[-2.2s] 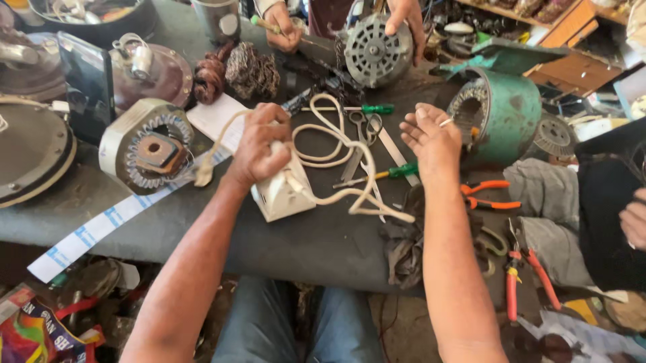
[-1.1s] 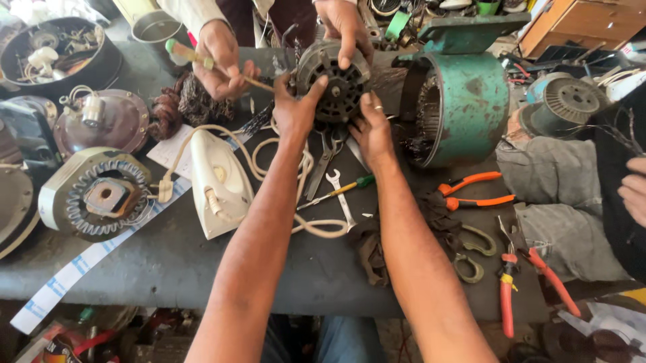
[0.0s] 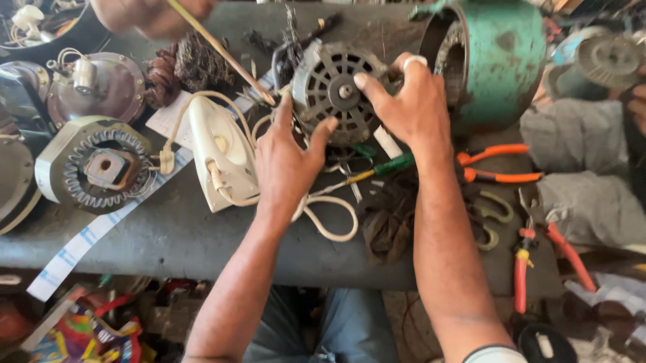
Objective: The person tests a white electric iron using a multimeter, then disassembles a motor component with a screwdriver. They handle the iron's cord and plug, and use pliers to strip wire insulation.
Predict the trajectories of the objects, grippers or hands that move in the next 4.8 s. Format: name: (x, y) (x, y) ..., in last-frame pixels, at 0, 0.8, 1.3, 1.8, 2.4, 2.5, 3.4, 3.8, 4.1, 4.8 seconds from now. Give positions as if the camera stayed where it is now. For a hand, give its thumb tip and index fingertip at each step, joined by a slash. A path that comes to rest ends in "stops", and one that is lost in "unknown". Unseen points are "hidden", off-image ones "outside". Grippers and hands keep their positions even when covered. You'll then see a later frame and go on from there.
grey electric motor with vented end cap: (341, 93) (312, 104) (295, 102) (285, 107) (277, 111) (274, 110) (281, 104) (292, 103) (297, 116) (301, 108)
green-handled screwdriver with yellow shaft: (373, 171) (381, 174) (391, 177) (385, 180) (298, 165) (284, 141) (283, 177) (280, 185) (308, 93) (414, 80)
left hand: (331, 126)/(291, 101) (311, 77)/(309, 60) (303, 77)/(309, 62) (294, 80)/(303, 64) (293, 79)/(301, 64) (291, 79)/(300, 64) (292, 75)/(301, 63) (299, 76)/(307, 64) (304, 81)/(311, 67) (298, 79)/(308, 66)
right hand: (360, 82)/(392, 75) (401, 172)/(399, 151) (405, 187)/(420, 162) (372, 181)/(371, 166) (288, 147)/(305, 136) (275, 132)/(289, 119) (284, 141)/(270, 129) (284, 156)/(269, 137) (294, 106)/(291, 96) (388, 72)/(406, 69)

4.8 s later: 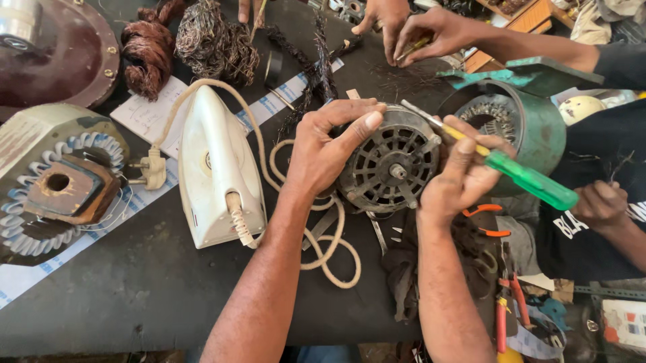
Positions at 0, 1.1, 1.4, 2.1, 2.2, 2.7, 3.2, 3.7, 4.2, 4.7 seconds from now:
white electric iron: (219, 168) (219, 168) (219, 168) (219, 168) (219, 168) (219, 168) (219, 168) (219, 168) (219, 168) (279, 235)
grey electric motor with vented end cap: (390, 161) (399, 167) (413, 161) (403, 144) (377, 131) (328, 92) (343, 109) (354, 106) stops
green-handled screwdriver with yellow shaft: (497, 159) (524, 194) (541, 184) (533, 139) (502, 108) outside (408, 165) (420, 185) stops
left hand: (376, 121)/(378, 105) (379, 119)/(386, 105) (384, 116)/(389, 102) (363, 89)/(358, 76) (325, 78)/(324, 71) (347, 100)/(317, 66) (373, 100)/(354, 79) (365, 89)/(343, 60) (258, 137)/(210, 98) (297, 249)/(223, 216)
right hand: (466, 141)/(477, 141) (479, 168)/(488, 164) (490, 159)/(488, 142) (480, 114)/(493, 114) (452, 85)/(463, 84) outside/(380, 5) (438, 191)/(446, 173) (440, 296)/(459, 290) (435, 298)/(447, 298) (382, 303)/(388, 295)

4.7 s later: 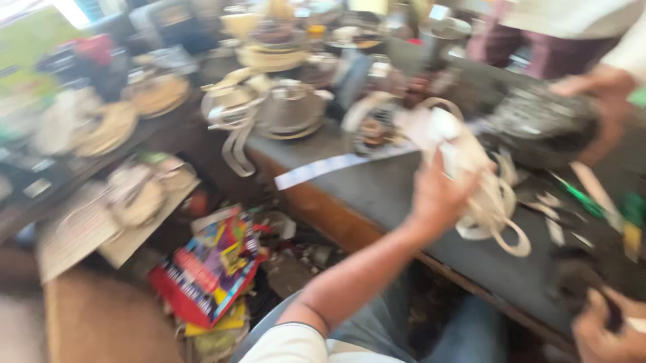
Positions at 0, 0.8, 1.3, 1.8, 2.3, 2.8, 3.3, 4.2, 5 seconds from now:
white electric iron: (459, 166) (428, 174) (413, 182) (398, 188) (409, 183) (411, 186) (400, 180) stops
large metal scissors: (510, 192) (510, 192) (501, 193) (532, 201) (578, 197) (578, 197) hidden hidden hidden
white power cord with plug: (497, 197) (503, 168) (499, 153) (499, 153) (499, 153) (506, 157) (506, 169) stops
left hand: (469, 168)/(435, 136) (452, 183)/(435, 151) (441, 193)/(426, 158) (435, 197)/(423, 159) (439, 208)/(430, 163) (436, 222)/(433, 166) (431, 220)/(427, 160) (426, 215)/(422, 157) (426, 217)/(422, 161)
right hand: (532, 265)/(541, 258) (520, 224)/(535, 216) (531, 212)/(519, 177) (559, 198)/(564, 178) (514, 217)/(517, 210) (510, 161)/(515, 149) (532, 169)/(532, 162) (527, 137)/(520, 131) (536, 164)/(520, 154)

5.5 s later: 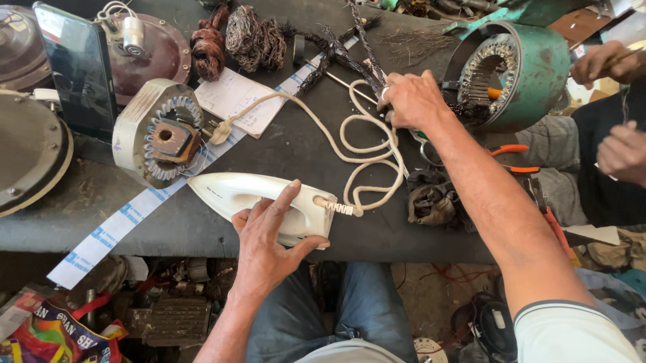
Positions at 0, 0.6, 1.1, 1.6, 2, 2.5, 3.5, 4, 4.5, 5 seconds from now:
white electric iron: (264, 206) (264, 208) (268, 207) (265, 207) (265, 204) (272, 200) (298, 192) stops
white power cord with plug: (365, 138) (365, 138) (365, 138) (365, 138) (365, 138) (365, 138) (340, 117) (356, 113) (481, 117) (530, 333)
left hand: (327, 247)/(294, 184) (326, 249)/(294, 186) (328, 248)/(294, 186) (326, 248)/(293, 186) (327, 244)/(292, 183) (322, 247)/(296, 179) (232, 113)/(218, 101) outside unknown
right hand: (394, 120)/(381, 109) (387, 122)/(382, 115) (388, 126)/(385, 118) (386, 107)/(387, 102) (404, 101)/(392, 74) (510, 252)/(486, 226) (560, 201)/(556, 193) (375, 149)/(385, 132) (533, 130)/(517, 96) outside

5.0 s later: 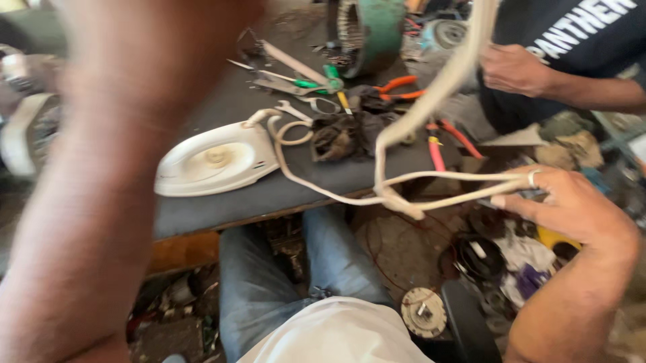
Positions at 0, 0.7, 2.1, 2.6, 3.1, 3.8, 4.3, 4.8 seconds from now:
white electric iron: (216, 160) (207, 158) (264, 148) (255, 147) (270, 144) (233, 153) (226, 150) (223, 148)
white power cord with plug: (399, 197) (360, 207) hidden hidden hidden (301, 173) stops
left hand: (233, 29)/(246, 18) (249, 115)/(247, 98) (237, 155)/(235, 119) (233, 155)/(228, 118) (239, 146)/(231, 110) (226, 146)/(205, 122) (222, 144)/(195, 117) (220, 144)/(189, 109)
right hand: (507, 192)/(493, 166) (508, 100)/(486, 102) unknown

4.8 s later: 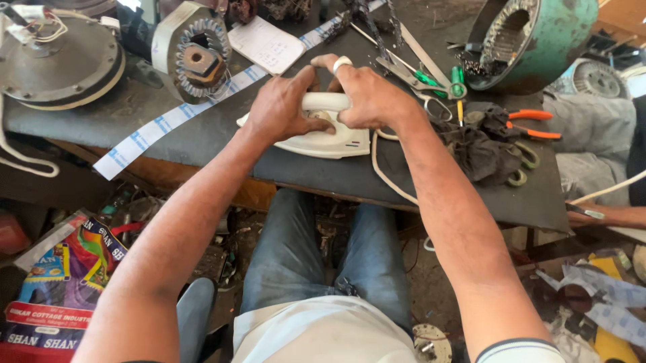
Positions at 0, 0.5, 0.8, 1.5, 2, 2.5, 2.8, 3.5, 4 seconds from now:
white electric iron: (315, 125) (316, 128) (316, 130) (310, 132) (306, 130) (301, 123) (302, 125) (304, 121) (319, 118)
left hand: (326, 128)/(311, 85) (320, 138)/(315, 96) (321, 135)/(312, 92) (342, 295)/(347, 275) (329, 283)/(335, 260) (326, 293)/(333, 267) (325, 296)/(333, 267) (318, 294)/(326, 268) (321, 297)/(329, 271)
right hand: (349, 116)/(321, 60) (345, 119)/(321, 69) (343, 119)/(320, 71) (320, 140)/(297, 92) (313, 130)/(293, 78) (317, 132)/(286, 78) (314, 133)/(293, 65) (320, 129)/(312, 90) (320, 128)/(326, 87)

